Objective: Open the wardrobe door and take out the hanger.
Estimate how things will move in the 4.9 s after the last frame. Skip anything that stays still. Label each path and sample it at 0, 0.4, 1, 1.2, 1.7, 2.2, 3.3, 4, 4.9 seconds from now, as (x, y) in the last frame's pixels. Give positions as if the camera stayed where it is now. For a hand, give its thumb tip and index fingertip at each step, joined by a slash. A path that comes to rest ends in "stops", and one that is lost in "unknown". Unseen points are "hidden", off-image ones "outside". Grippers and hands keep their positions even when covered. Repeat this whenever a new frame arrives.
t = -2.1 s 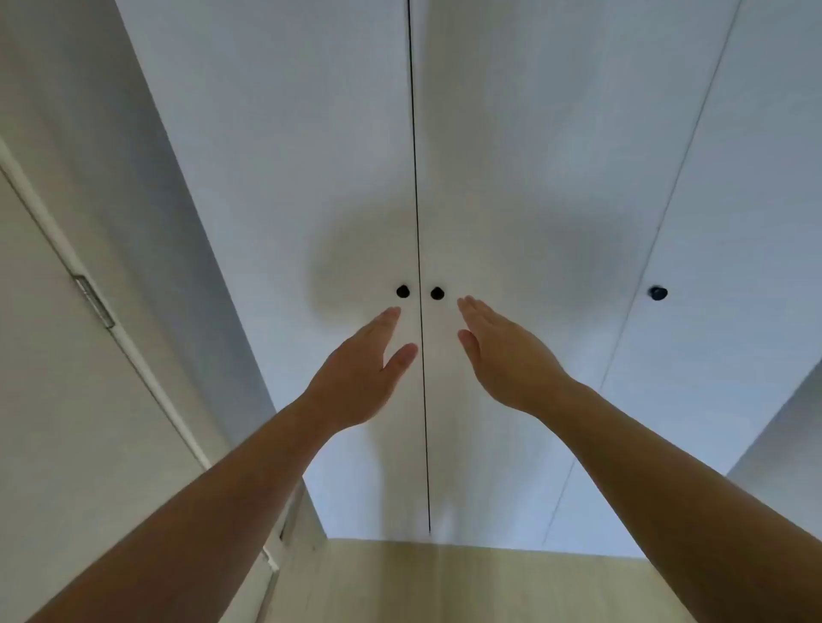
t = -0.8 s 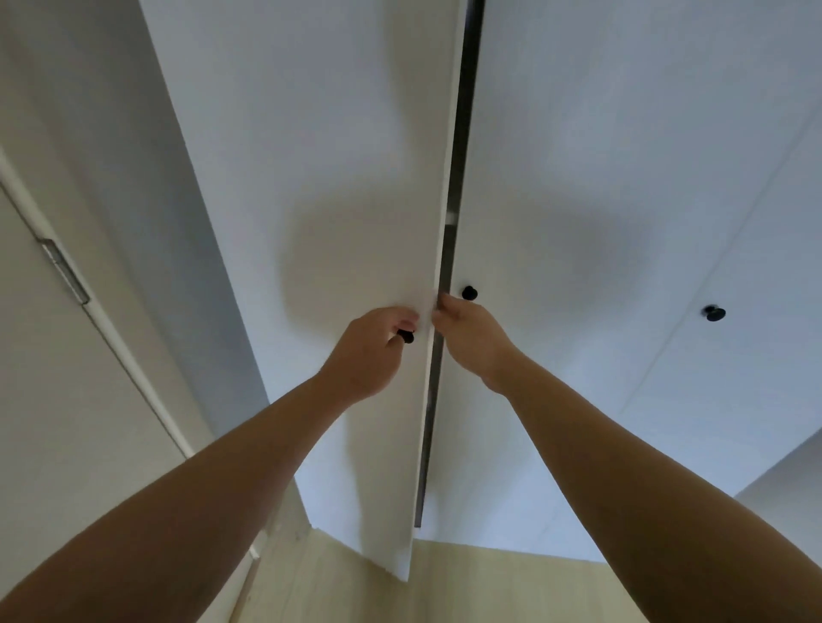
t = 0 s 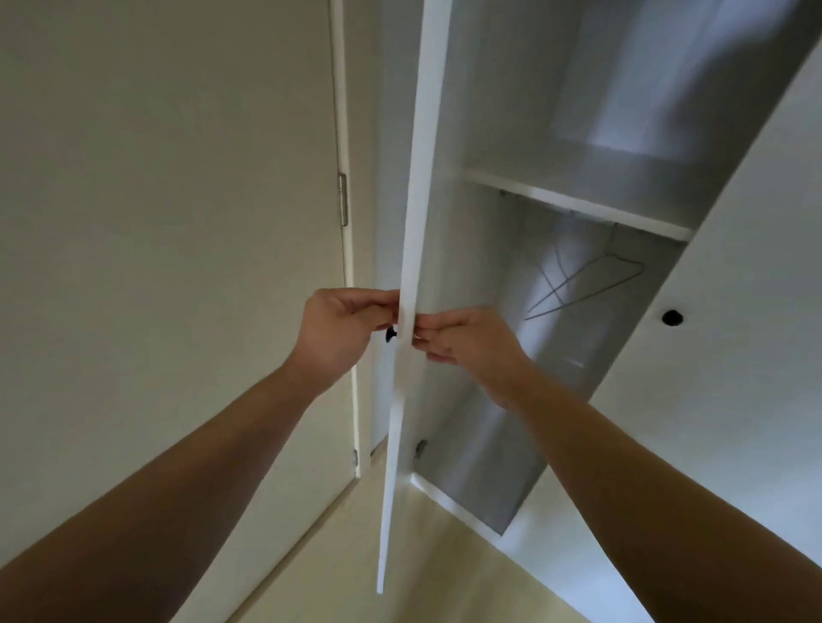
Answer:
white wardrobe door with black knob: (417, 270) (382, 240) (374, 282) stops
white wardrobe door with black knob: (726, 372) (726, 372) (726, 372) (726, 372) (800, 305) (786, 340) outside outside outside
left hand: (384, 316)/(402, 297) (274, 287)/(287, 262) (379, 284)/(388, 275) (487, 283)/(500, 279) (650, 281)/(650, 298) (645, 306)/(664, 313) outside outside (536, 295)/(537, 291)
right hand: (422, 337)/(409, 328) (307, 307)/(294, 306) (421, 304)/(404, 291) (534, 313)/(521, 302) (688, 332)/(689, 314) (677, 341)/(665, 323) outside outside (610, 364)/(597, 355)

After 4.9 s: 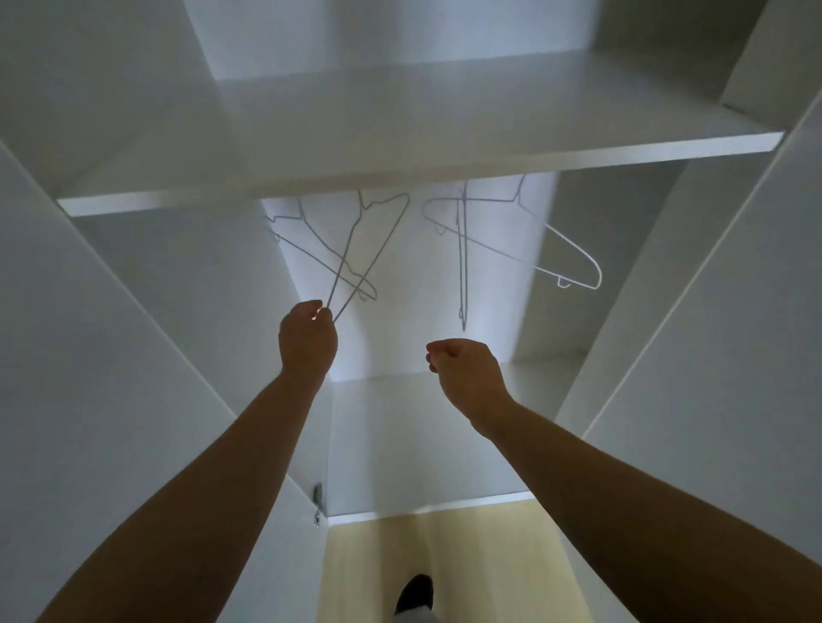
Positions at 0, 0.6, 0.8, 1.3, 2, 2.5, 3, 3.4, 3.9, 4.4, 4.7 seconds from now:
gray notched wire hanger: (315, 248) (315, 248) (315, 248) (334, 244) (333, 258) (393, 258) (447, 258) (462, 250) (461, 245) (466, 262) (511, 374)
pinkish wire hanger: (366, 244) (366, 244) (368, 259) (380, 249) (380, 246) (474, 244) (525, 241) (566, 243) (529, 218) stops
white wire hanger: (462, 257) (462, 257) (462, 257) (462, 257) (462, 257) (462, 257) (539, 244) (583, 247) (556, 235) stops
white wire hanger: (516, 235) (516, 235) (516, 235) (516, 235) (516, 235) (516, 235) (516, 235) (612, 251) (574, 239) stops
left hand: (318, 311)/(319, 300) (358, 278)/(348, 294) (365, 248)/(359, 267) (365, 236)/(357, 253) (329, 255)/(344, 257) (391, 248)/(402, 257) (444, 246)/(456, 253) (467, 245)/(470, 245) (471, 234)/(473, 239) (494, 268)/(497, 276) (509, 326)/(532, 361)
right hand: (439, 352)/(422, 347) (357, 297)/(384, 306) (389, 304)/(387, 316) (408, 287)/(414, 310) (421, 285)/(431, 307) (506, 280)/(508, 298) (563, 272)/(567, 288) (583, 281)/(591, 286) (503, 246)/(497, 266) (534, 327)/(523, 324) (597, 467)/(579, 450)

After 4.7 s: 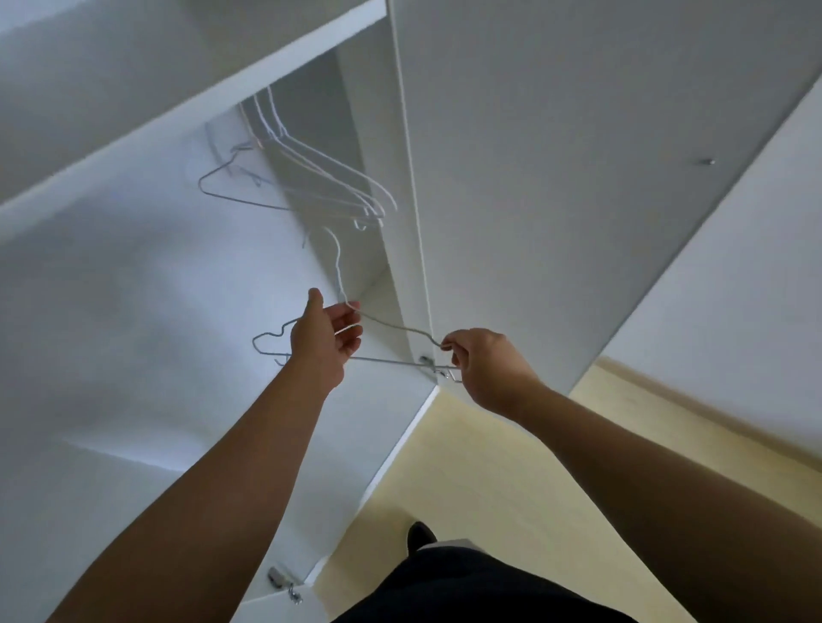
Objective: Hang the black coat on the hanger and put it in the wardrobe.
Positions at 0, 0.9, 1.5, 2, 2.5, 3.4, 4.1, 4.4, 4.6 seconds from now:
gray notched wire hanger: (353, 334) outside outside hidden outside outside hidden hidden hidden
left hand: (319, 293)/(361, 308) outside outside unknown
right hand: (464, 349)/(445, 347) outside outside unknown

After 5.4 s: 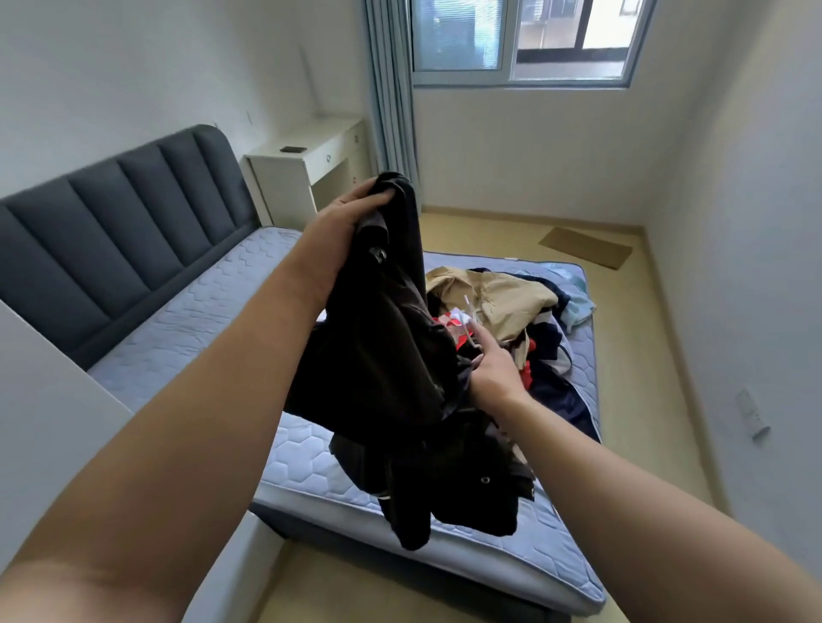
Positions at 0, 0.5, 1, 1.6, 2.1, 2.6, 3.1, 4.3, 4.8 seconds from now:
gray notched wire hanger: (475, 334) (424, 330) (436, 336) (504, 343) (462, 346) (501, 321) (490, 343) (593, 290) (707, 329)
black coat: (392, 372) (362, 385) (423, 396) (400, 380) (397, 406) (441, 400) (433, 413) (495, 378) (551, 417)
left hand: (389, 199)/(401, 184) (296, 215)/(298, 235) (424, 419)/(387, 443) (362, 251)/(371, 259) (385, 304)/(409, 276) (395, 361)/(405, 368) (430, 298)/(453, 272) (456, 384)/(459, 393) (497, 330)/(494, 316)
right hand: (466, 376)/(464, 321) (418, 350)/(411, 360) (407, 279)/(408, 295) (459, 316)/(462, 317) (405, 308)/(413, 299) (482, 281)/(478, 272) (436, 334)/(458, 296) (553, 226)/(557, 226) (683, 259)/(686, 260)

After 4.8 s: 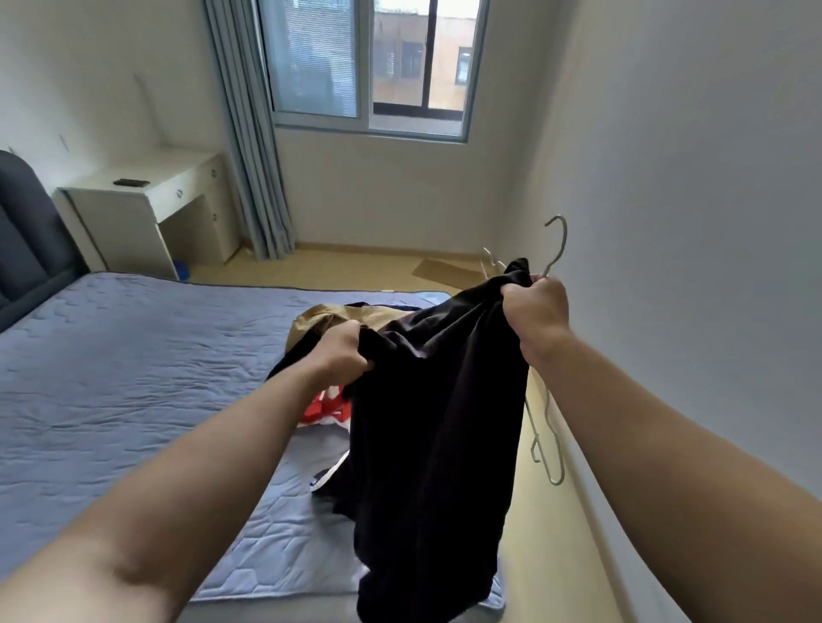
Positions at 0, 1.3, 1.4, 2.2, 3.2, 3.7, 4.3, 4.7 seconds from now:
gray notched wire hanger: (533, 347) (433, 414) (431, 424) (431, 401) (361, 320) (130, 343) outside outside
black coat: (430, 443) (380, 498) (378, 500) (420, 440) (347, 400) (275, 430) (121, 524) outside
left hand: (370, 369)/(366, 354) (329, 367)/(331, 356) (315, 366)/(316, 347) (389, 357)/(385, 320) (381, 286)/(332, 288) (104, 283)/(51, 335) outside outside
right hand: (509, 291)/(512, 292) (436, 383)/(421, 397) (435, 396)/(420, 413) (433, 347)/(416, 345) (394, 397)/(395, 396) (313, 325)/(327, 323) (128, 319)/(128, 313) (17, 382)/outside

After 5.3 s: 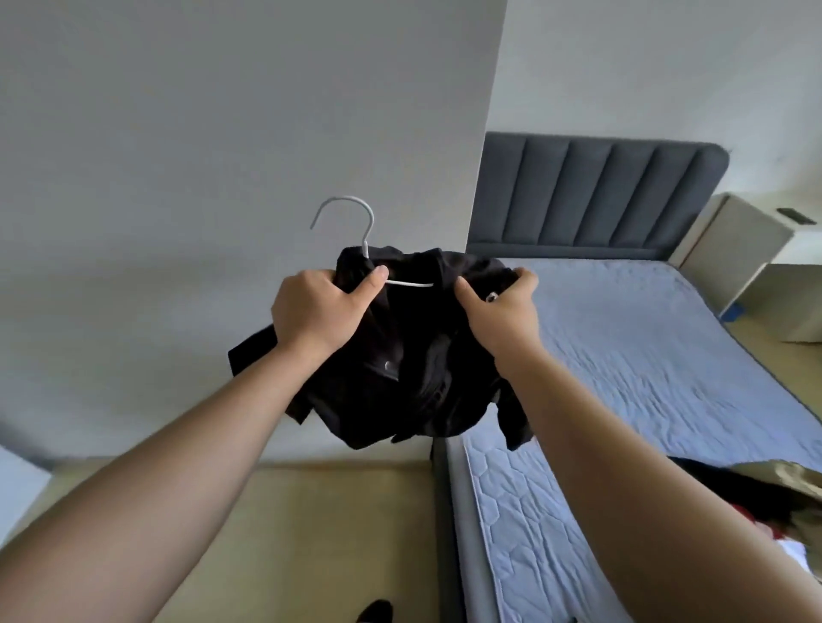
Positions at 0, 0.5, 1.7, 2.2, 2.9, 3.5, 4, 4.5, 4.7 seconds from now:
gray notched wire hanger: (366, 295) outside hidden hidden hidden hidden hidden hidden hidden
black coat: (392, 353) outside hidden hidden outside outside outside outside outside
left hand: (382, 268)/(332, 313) outside unknown
right hand: (458, 278)/(505, 273) (62, 445)/(52, 373) unknown

